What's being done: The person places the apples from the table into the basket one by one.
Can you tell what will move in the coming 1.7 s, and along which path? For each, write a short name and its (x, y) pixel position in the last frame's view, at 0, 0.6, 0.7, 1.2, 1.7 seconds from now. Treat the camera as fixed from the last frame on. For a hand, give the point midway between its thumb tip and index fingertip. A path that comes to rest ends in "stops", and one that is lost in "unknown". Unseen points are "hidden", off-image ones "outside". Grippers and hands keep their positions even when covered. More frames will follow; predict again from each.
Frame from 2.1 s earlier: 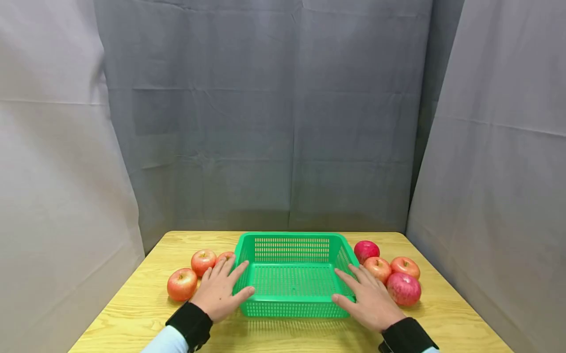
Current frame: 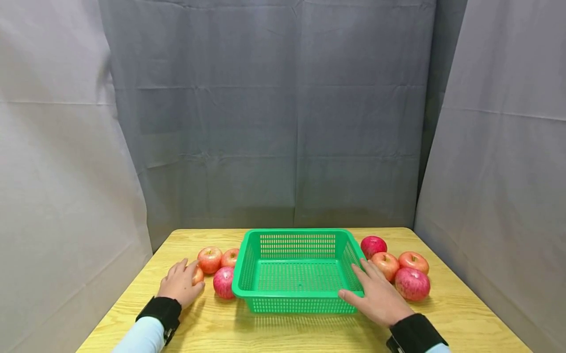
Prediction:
red-yellow apple: (190, 280) (191, 280) (190, 279) (188, 275) (198, 253)
left hand: (212, 268) (211, 270) (210, 270) (208, 266) (217, 246)

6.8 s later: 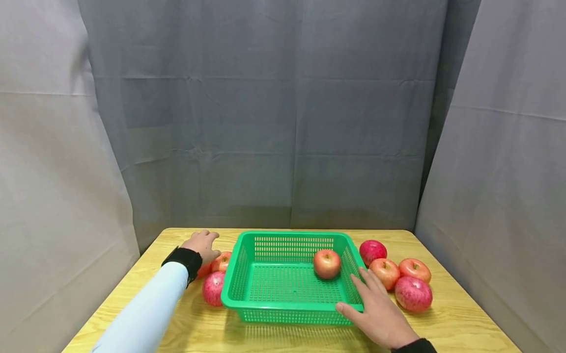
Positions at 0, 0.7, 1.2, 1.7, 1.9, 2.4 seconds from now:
red-yellow apple: (203, 268) (203, 268) (204, 262) (200, 259) (199, 252) (216, 236)
left hand: (229, 242) (221, 250) (220, 256) (216, 251) (216, 245) (233, 233)

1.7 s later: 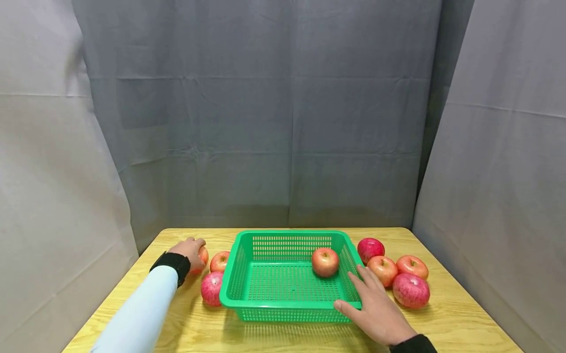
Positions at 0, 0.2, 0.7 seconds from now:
red-yellow apple: (198, 259) (198, 252) (214, 236)
left hand: (214, 251) (214, 245) (231, 232)

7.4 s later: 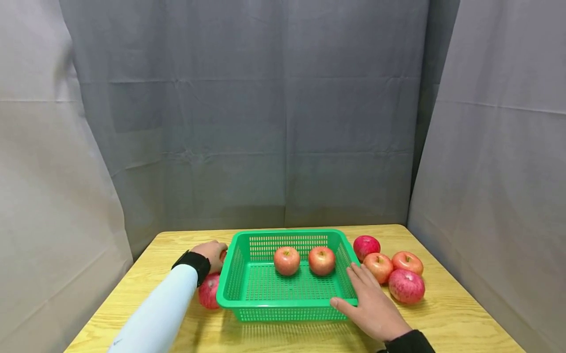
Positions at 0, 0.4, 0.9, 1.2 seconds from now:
red-yellow apple: (218, 260) (216, 255) (216, 237) (225, 227)
left hand: (236, 258) (231, 247) (230, 230) (240, 223)

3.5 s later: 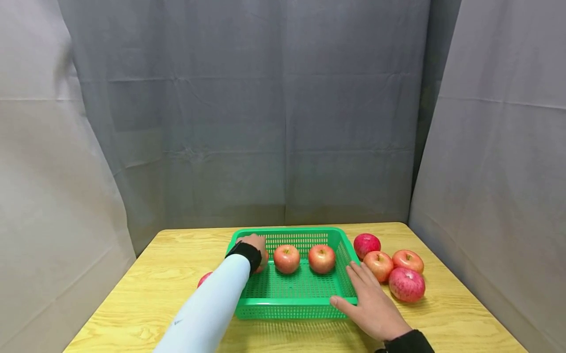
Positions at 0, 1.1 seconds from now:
left hand: (269, 256) (263, 232)

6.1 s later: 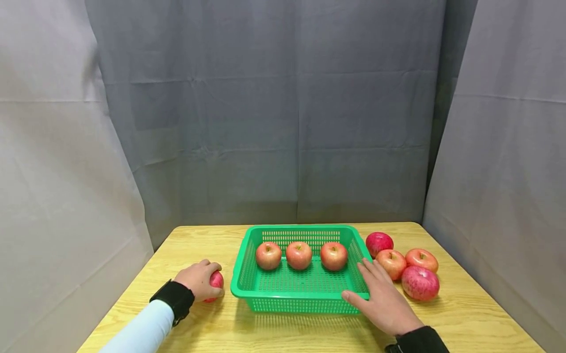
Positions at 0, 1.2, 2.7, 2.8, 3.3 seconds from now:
dark pink-red apple: (210, 285) (219, 259) (263, 251) (264, 250) (280, 249)
left hand: (232, 278) (238, 254) (279, 248) (280, 247) (295, 246)

